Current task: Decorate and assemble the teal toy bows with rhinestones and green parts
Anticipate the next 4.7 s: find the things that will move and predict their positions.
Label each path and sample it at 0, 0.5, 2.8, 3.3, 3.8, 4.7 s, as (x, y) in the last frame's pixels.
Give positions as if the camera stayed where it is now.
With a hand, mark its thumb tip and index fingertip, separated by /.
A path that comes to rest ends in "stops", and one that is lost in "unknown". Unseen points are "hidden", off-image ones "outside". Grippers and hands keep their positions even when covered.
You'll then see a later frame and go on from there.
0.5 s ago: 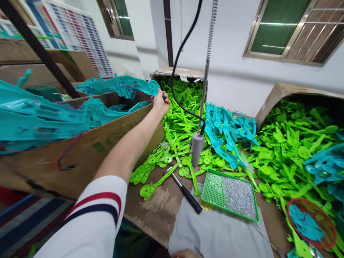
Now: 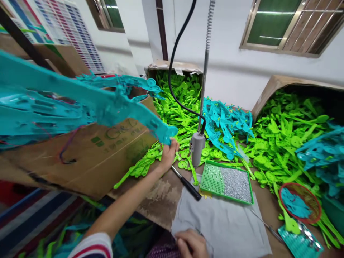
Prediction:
teal bow half-shell with LED wires: (110, 106) (128, 227) hidden (239, 164) (237, 175) (238, 183)

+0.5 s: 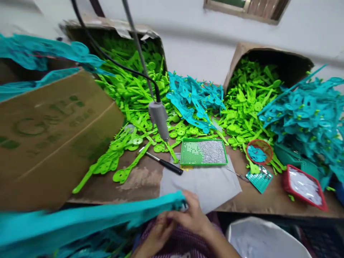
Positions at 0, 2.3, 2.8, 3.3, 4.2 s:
teal bow half-shell with LED wires: (99, 221) hidden (212, 134) (213, 145) (214, 151)
right hand: (167, 216)/(169, 203) (268, 175)/(266, 174) (268, 175)/(265, 172) (237, 170)/(235, 169) (217, 170)/(215, 170)

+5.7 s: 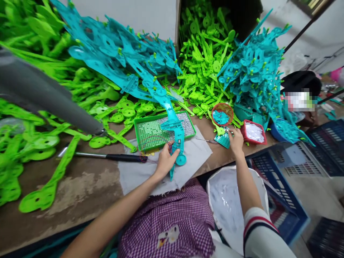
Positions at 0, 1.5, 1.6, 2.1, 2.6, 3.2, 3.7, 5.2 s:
teal bow half-shell with LED wires: (173, 123) (173, 123) (174, 123) (173, 125) (172, 123) (190, 142) (164, 164) (165, 163)
left hand: (179, 148)/(175, 141) (179, 149)/(177, 142) (179, 149)/(177, 143) (179, 149)/(178, 143) (179, 149)/(177, 143) (169, 202)/(156, 174) (106, 189)/(122, 183) (172, 175)/(172, 172)
right hand: (230, 131)/(229, 131) (182, 143)/(180, 142) (182, 144)/(180, 144) (181, 145)/(177, 144) (184, 152)/(177, 141) (198, 159)/(198, 148) (180, 156)/(175, 147) (174, 173)/(173, 170)

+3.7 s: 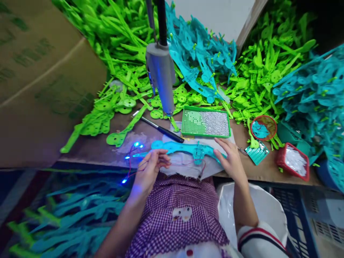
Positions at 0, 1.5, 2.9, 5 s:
left hand: (158, 151)/(165, 151) (201, 163)/(201, 161) unknown
right hand: (214, 150)/(211, 140) (204, 163)/(202, 159) (175, 171)/(175, 172) (235, 155)/(234, 154)

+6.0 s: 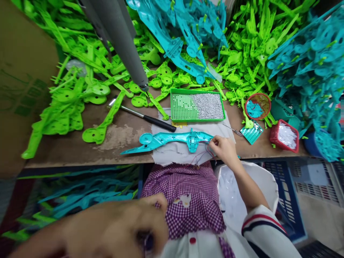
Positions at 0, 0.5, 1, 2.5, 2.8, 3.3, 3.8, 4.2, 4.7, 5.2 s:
right hand: (212, 142)/(211, 144) (206, 141)/(206, 141) (202, 139)/(201, 136) (206, 136)/(204, 137) (206, 136)/(204, 138) (206, 135)/(205, 137) (203, 137)/(199, 133) (197, 140)/(194, 138) (208, 139)/(206, 134) (200, 147)/(195, 145)

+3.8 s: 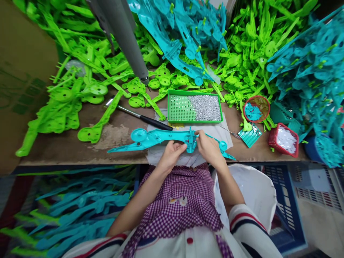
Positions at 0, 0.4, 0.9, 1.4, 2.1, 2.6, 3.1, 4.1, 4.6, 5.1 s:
left hand: (189, 144)/(184, 139) (182, 150)/(184, 145) (174, 139)/(174, 142) (173, 140)/(173, 143) (174, 142)/(173, 146) (174, 141)/(173, 144) (174, 141)/(174, 143) (128, 144)/(124, 143) (92, 141)/(82, 144) (94, 140)/(91, 139)
right hand: (199, 139)/(195, 135) (192, 142)/(190, 141) (203, 141)/(201, 136) (196, 149)/(191, 147) (196, 150)/(192, 146) (198, 151)/(191, 148) (199, 151)/(191, 148) (212, 159)/(213, 159) (195, 126)/(197, 127) (190, 154)/(191, 157)

